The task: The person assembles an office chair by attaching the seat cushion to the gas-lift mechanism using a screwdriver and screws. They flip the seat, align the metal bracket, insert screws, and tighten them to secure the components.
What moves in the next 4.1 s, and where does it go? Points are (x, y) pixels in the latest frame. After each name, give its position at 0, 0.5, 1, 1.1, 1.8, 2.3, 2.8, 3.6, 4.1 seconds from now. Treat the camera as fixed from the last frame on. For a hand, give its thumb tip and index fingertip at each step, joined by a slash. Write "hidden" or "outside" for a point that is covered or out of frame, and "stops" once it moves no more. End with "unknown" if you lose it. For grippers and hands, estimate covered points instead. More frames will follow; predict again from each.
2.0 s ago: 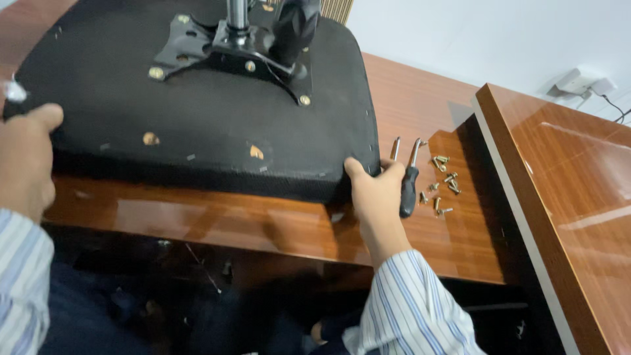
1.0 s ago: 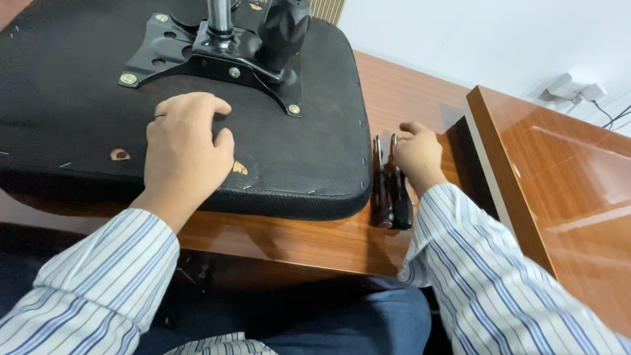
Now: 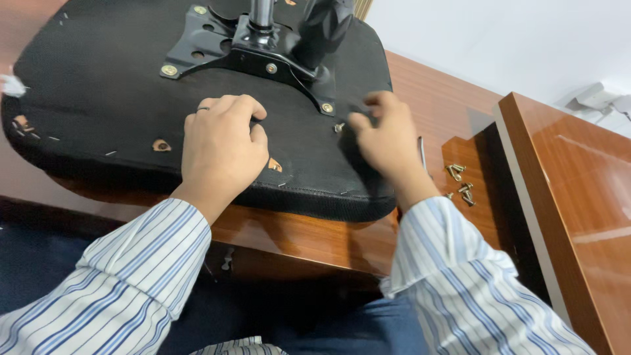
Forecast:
small brass screw: (339, 127) (321, 126) hidden hidden hidden hidden hidden hidden hidden
brass screw: hidden hidden hidden hidden hidden (451, 180) (408, 168) (293, 136) (272, 161)
left hand: (255, 127)/(259, 116) (262, 129)/(263, 123) (263, 130)/(264, 126) (264, 130)/(265, 126) (258, 124)/(263, 121) (256, 123)/(262, 123) (265, 125)/(266, 123) (268, 115)/(277, 110) (266, 124)/(272, 118)
right hand: (355, 116)/(369, 100) (324, 133)/(325, 121) (447, 168)/(446, 163) (459, 170)/(459, 165) (472, 190)/(476, 179) (459, 189)/(454, 178) (437, 145)/(437, 129) (301, 134)/(306, 121) (277, 163)/(275, 148)

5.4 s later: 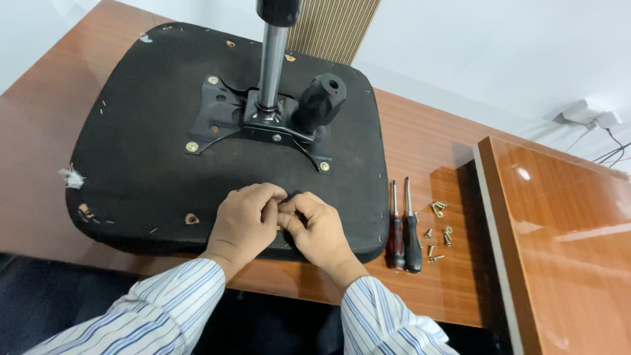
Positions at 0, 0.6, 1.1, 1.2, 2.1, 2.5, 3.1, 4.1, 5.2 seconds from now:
red and black screwdriver: (395, 227) (395, 227) (395, 227) (395, 227) (395, 227) (395, 227) (395, 227) (395, 236) (362, 216)
brass screw: (280, 225) (287, 237) (282, 225) (279, 222) (289, 228) (283, 235) (279, 235) (277, 229) (278, 226)
left hand: (274, 198)/(280, 196) (269, 226)/(270, 214) (255, 219)/(254, 207) (256, 215)/(254, 203) (244, 214)/(252, 212) (244, 223)/(250, 222) (270, 236)/(276, 184) (284, 235)/(284, 202) (278, 230)/(277, 199)
right hand: (277, 216)/(281, 214) (285, 226)/(291, 222) (281, 215)/(285, 212) (279, 214)/(284, 209) (295, 225)/(299, 221) (288, 233)/(292, 230) (284, 245)/(297, 213) (389, 250)/(406, 237) (368, 205)/(395, 174)

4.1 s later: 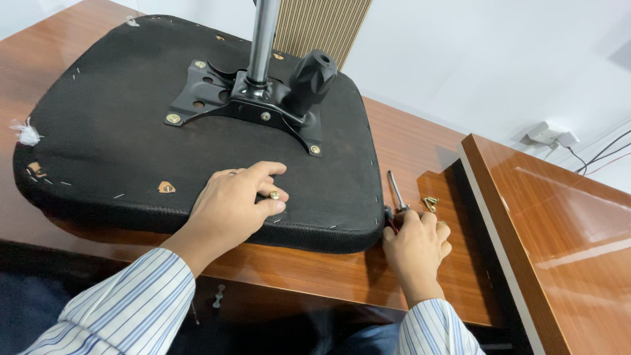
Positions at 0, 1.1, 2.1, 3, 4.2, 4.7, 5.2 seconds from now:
red and black screwdriver: (389, 219) (367, 165) (325, 136) (292, 132) (283, 139) (286, 137) (284, 132)
left hand: (281, 200)/(280, 169) (276, 193)/(274, 164) (279, 194)/(276, 165) (281, 199)/(283, 164) (286, 201)/(285, 172) (287, 199)/(280, 184) (285, 201)/(282, 183)
right hand: (385, 231)/(400, 219) (377, 140)/(400, 113) (321, 117)/(343, 64) (267, 91)/(264, 55) (268, 98)/(268, 37) (269, 108)/(276, 53) (261, 97)/(258, 37)

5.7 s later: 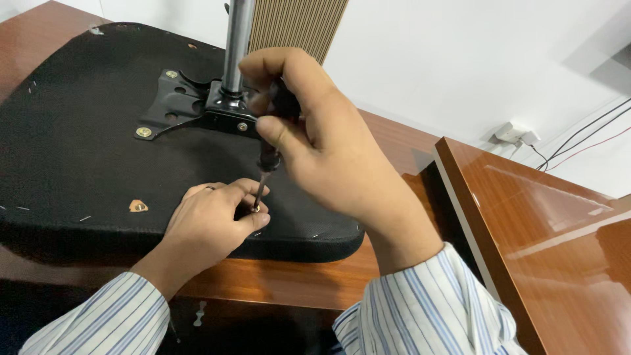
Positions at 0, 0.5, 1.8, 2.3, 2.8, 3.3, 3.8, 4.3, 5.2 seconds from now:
red and black screwdriver: (270, 153) (262, 155) (267, 137) (267, 142) (266, 141) (276, 146) (296, 132) (306, 149) (278, 160)
brass screw: (255, 209) (256, 209) (255, 211) (253, 210) (251, 212) (252, 215) (254, 215) (255, 215) (239, 217)
left hand: (268, 216)/(261, 193) (265, 212)/(261, 197) (261, 217)/(262, 200) (258, 215)/(261, 196) (258, 218)/(262, 198) (259, 218)/(260, 198) (261, 219)/(250, 201) (265, 219)/(248, 209) (251, 220)/(249, 202)
right hand: (246, 125)/(254, 77) (241, 134)/(225, 78) (227, 139)/(255, 72) (238, 120)/(250, 66) (231, 125)/(237, 46) (255, 135)/(259, 69) (281, 146)/(271, 85) (301, 163)/(288, 100) (258, 135)/(280, 82)

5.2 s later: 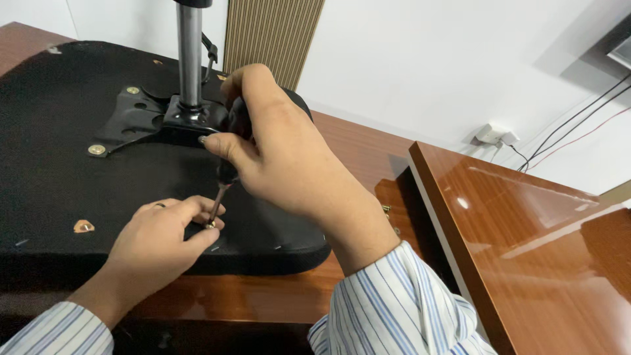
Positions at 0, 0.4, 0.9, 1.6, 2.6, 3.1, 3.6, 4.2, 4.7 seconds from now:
red and black screwdriver: (229, 163) (223, 170) (203, 169) (216, 164) (206, 166) (218, 167) (221, 166) (223, 169) (215, 160)
brass screw: (210, 225) (209, 220) (213, 225) (214, 224) (212, 225) (216, 224) (216, 226) (222, 225) (225, 219)
left hand: (221, 228)/(220, 209) (219, 225)/(217, 209) (224, 229)/(220, 212) (226, 229)/(219, 215) (226, 229)/(222, 216) (227, 228)/(224, 214) (225, 233)/(225, 203) (242, 228)/(232, 212) (237, 224)/(230, 220)
right hand: (206, 139)/(222, 85) (208, 148)/(212, 92) (177, 140)/(150, 71) (193, 133)/(188, 80) (173, 153)/(169, 94) (195, 158)/(183, 88) (185, 139)/(218, 79) (212, 143)/(197, 78) (196, 126)/(165, 68)

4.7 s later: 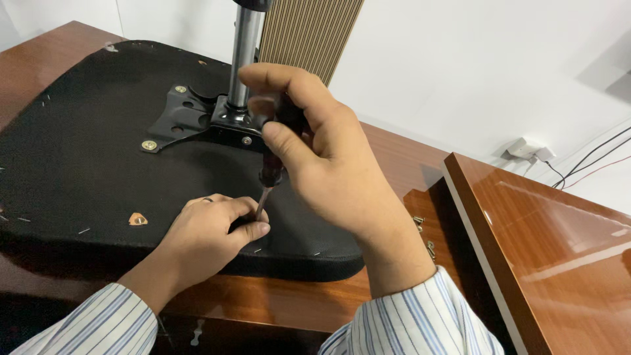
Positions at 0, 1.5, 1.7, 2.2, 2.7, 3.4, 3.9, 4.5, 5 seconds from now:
red and black screwdriver: (273, 163) (269, 169) (263, 168) (261, 171) (262, 170) (257, 171) (253, 172) (266, 169) (268, 171)
brass screw: (257, 221) (253, 225) (253, 226) (253, 225) (250, 226) (248, 225) stops
left hand: (269, 228)/(261, 223) (261, 230)/(259, 213) (267, 235)/(263, 210) (265, 233)/(260, 212) (262, 234)/(257, 213) (262, 231)/(254, 215) (260, 231)/(255, 213) (257, 230)/(253, 209) (255, 230)/(250, 210)
right hand: (260, 130)/(240, 73) (244, 134)/(257, 92) (233, 140)/(228, 70) (228, 149)/(221, 71) (235, 138)/(236, 65) (241, 154)/(228, 83) (235, 155)/(213, 95) (251, 153)/(254, 81) (252, 147)/(255, 98)

